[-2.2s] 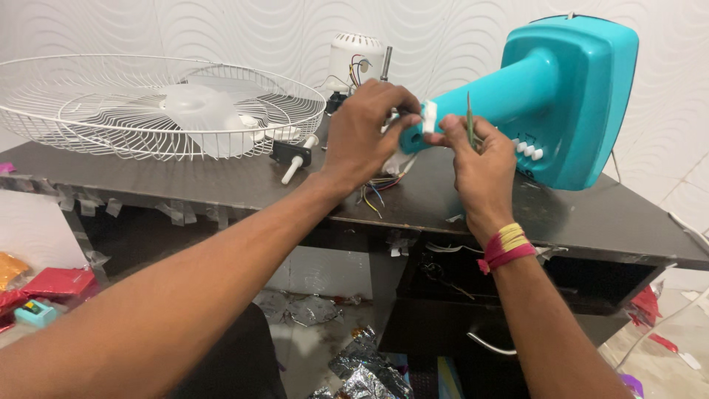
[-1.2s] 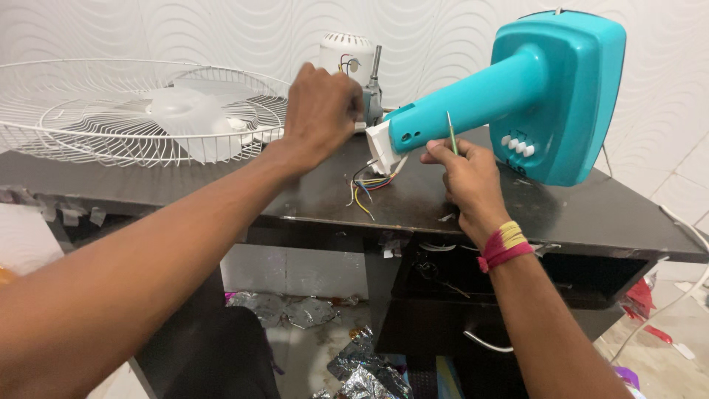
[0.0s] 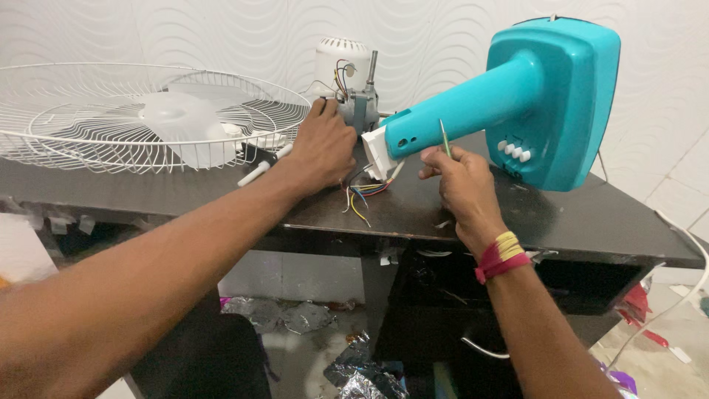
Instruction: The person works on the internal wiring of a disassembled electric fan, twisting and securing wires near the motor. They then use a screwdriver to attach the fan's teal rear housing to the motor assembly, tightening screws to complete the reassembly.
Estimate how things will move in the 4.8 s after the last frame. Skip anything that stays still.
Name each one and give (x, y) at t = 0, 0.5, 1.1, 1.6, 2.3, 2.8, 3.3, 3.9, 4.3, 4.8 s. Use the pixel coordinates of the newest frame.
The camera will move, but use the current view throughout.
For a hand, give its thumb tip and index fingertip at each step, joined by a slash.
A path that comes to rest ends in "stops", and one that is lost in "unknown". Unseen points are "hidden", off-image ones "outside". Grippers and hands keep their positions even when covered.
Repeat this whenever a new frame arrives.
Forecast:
teal fan stand with base: (521, 96) (513, 94) (484, 89) (497, 94) (492, 88) (491, 87) (488, 89) (489, 84) (483, 79) (473, 78)
green-handled screwdriver: (446, 144) (460, 126) (432, 144) (421, 146) (424, 145) (424, 143) (421, 142) (438, 137) (441, 122) (437, 115)
white plastic neck joint: (377, 152) (379, 151) (387, 163) (384, 166) (386, 166) (387, 168) (380, 169) (384, 168) (380, 166) (380, 172)
left hand: (348, 161)/(336, 145) (397, 140)/(387, 123) (386, 118)/(390, 127) (391, 125)/(386, 143) (393, 127)/(388, 145) (396, 128)/(391, 139) (393, 128)/(394, 125) (391, 127)/(385, 147) (387, 127)/(381, 152) (394, 141)/(386, 154)
right hand: (430, 156)/(426, 161) (458, 139)/(446, 125) (435, 144)/(429, 139) (427, 149)/(422, 143) (424, 144)/(439, 149) (431, 142)/(432, 154) (435, 151)/(431, 148) (426, 144)/(439, 117) (439, 108)/(454, 119) (438, 106)/(445, 110)

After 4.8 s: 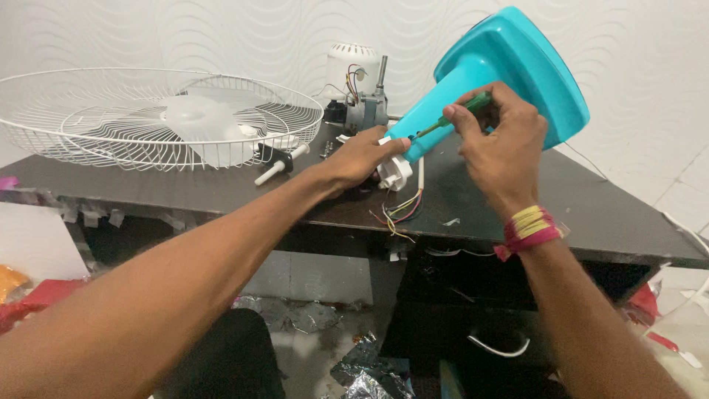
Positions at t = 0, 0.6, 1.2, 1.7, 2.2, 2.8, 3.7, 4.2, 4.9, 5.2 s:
right hand: (452, 108)/(459, 111) (435, 113)/(462, 78) (438, 113)/(458, 68) (436, 109)/(460, 66) (440, 106)/(460, 64) (447, 101)/(460, 56) (450, 96)/(461, 59) (457, 91)/(462, 64) (451, 99)/(467, 66) (449, 102)/(463, 70)

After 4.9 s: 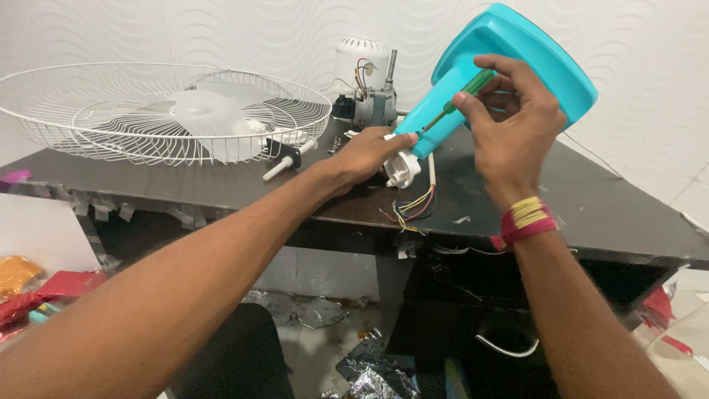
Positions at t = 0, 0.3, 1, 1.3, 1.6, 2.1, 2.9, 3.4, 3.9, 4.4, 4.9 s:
teal fan stand with base: (490, 81) (487, 80) (485, 83) (485, 83) (485, 82) (486, 81) (494, 78) (507, 88) (502, 85) stops
green-handled screwdriver: (459, 100) (458, 101) (460, 106) (462, 105) (459, 103) (459, 99) (461, 107) (463, 114) (459, 116) (460, 127) (459, 115)
right hand: (459, 96)/(477, 62) (458, 98)/(473, 66) (458, 92)/(470, 73) (468, 94)/(472, 68) (456, 94)/(469, 66) (462, 89)/(486, 64) (460, 99)/(497, 81) (471, 108)/(489, 79) (464, 116)/(488, 64) (443, 117)/(492, 88) (450, 110)/(476, 91)

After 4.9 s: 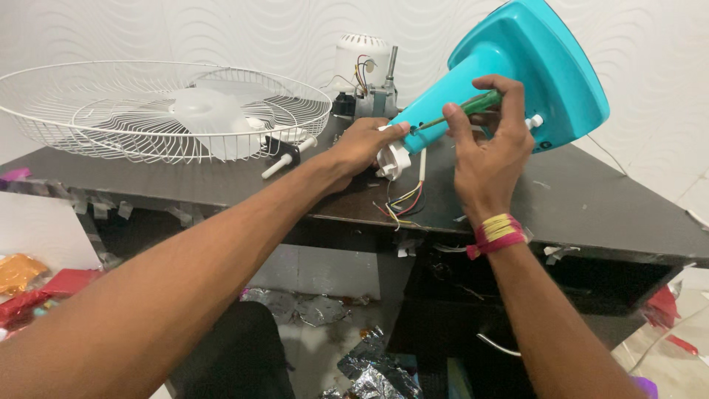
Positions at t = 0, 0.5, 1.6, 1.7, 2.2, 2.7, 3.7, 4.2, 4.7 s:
teal fan stand with base: (503, 79) (501, 80) (501, 79) (502, 79) (501, 79) (468, 86) (465, 88) (465, 85) (468, 81)
green-handled screwdriver: (459, 112) (458, 116) (462, 123) (466, 122) (460, 126) (495, 132) hidden hidden (470, 100)
white plastic neck joint: (393, 158) (392, 159) (393, 159) (392, 159) (388, 159) (388, 152) (374, 138) stops
left hand: (405, 126)/(403, 146) (405, 126)/(404, 146) (406, 128)/(403, 148) (405, 128)/(404, 147) (405, 131)/(406, 142) (398, 124)/(401, 140) (383, 112)/(379, 123) (387, 116)/(383, 124) (379, 112)/(380, 119)
right hand: (450, 107)/(475, 88) (452, 109)/(476, 72) (459, 118)/(490, 88) (464, 116)/(498, 85) (459, 117)/(489, 83) (480, 120)/(487, 90) (395, 118)/(393, 102) (393, 100)/(399, 95) (440, 95)/(442, 95)

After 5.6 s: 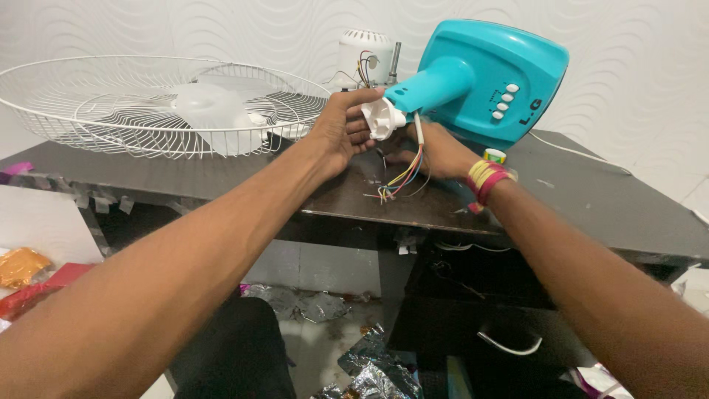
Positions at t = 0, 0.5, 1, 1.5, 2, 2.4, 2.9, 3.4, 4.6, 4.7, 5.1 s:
teal fan stand with base: (472, 84) (472, 84) (473, 83) (490, 85) (503, 95) (523, 100) (531, 102) stops
green-handled screwdriver: hidden hidden (456, 151) (460, 148) (462, 150) (472, 148) (481, 146) hidden (449, 108) (433, 109) (422, 121)
white plastic neck joint: (382, 119) (379, 115) (373, 124) (384, 127) (394, 127) (387, 127) (358, 111) (395, 119) (406, 133) stops
left hand: (375, 92)/(382, 105) (375, 89)/(382, 104) (383, 107)/(382, 112) (391, 111)/(392, 116) (395, 110)/(398, 120) (390, 109)/(395, 116) (389, 120)/(361, 96) (408, 144)/(388, 102) (369, 151)/(362, 146) (362, 150)/(359, 143) (356, 152)/(357, 143)
right hand: (391, 163)/(393, 146) (405, 141)/(405, 128) (439, 83)/(422, 111) (440, 86)/(441, 110) (452, 91)/(443, 119) (469, 90)/(461, 117) (481, 88)/(472, 109) (486, 86)/(476, 108) (433, 102)/(433, 100) (415, 114)/(419, 101) (419, 142)/(412, 121)

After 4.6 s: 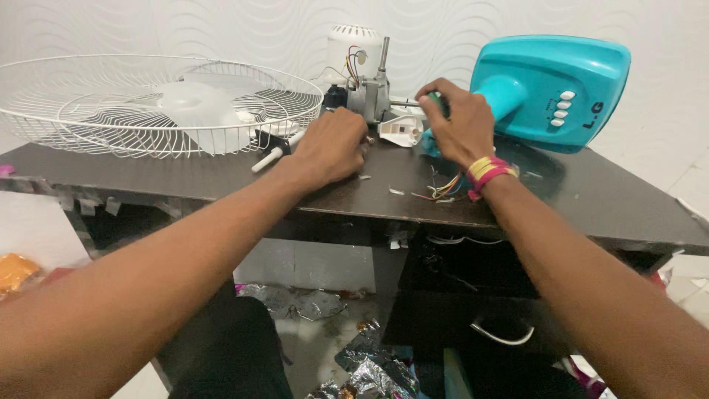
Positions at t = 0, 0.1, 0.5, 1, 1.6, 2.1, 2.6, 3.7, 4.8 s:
green-handled screwdriver: (439, 105) (423, 106) (412, 119) (419, 101) (353, 75) (372, 82) (384, 125) (409, 98) (418, 94)
white plastic neck joint: (401, 131) (401, 131) (393, 133) (382, 105) (309, 74) (281, 106) stops
metal bolt: (369, 140) (369, 140) (369, 140) (369, 140) (369, 140) (369, 140) hidden (368, 106) (374, 103)
left hand: (360, 149)/(353, 144) (353, 149)/(351, 141) (348, 151)/(349, 142) (352, 152)/(350, 133) (355, 154)/(350, 133) (349, 153)/(346, 136) (347, 150)/(343, 133) (359, 107)/(355, 99) (364, 105)/(363, 95)
right hand: (422, 100)/(423, 97) (405, 112)/(409, 99) (410, 139)/(403, 119) (388, 108)/(401, 98) (332, 84)/(336, 76) (366, 90)/(353, 84) (373, 146)/(370, 138) (376, 107)/(379, 98) (380, 86)/(383, 96)

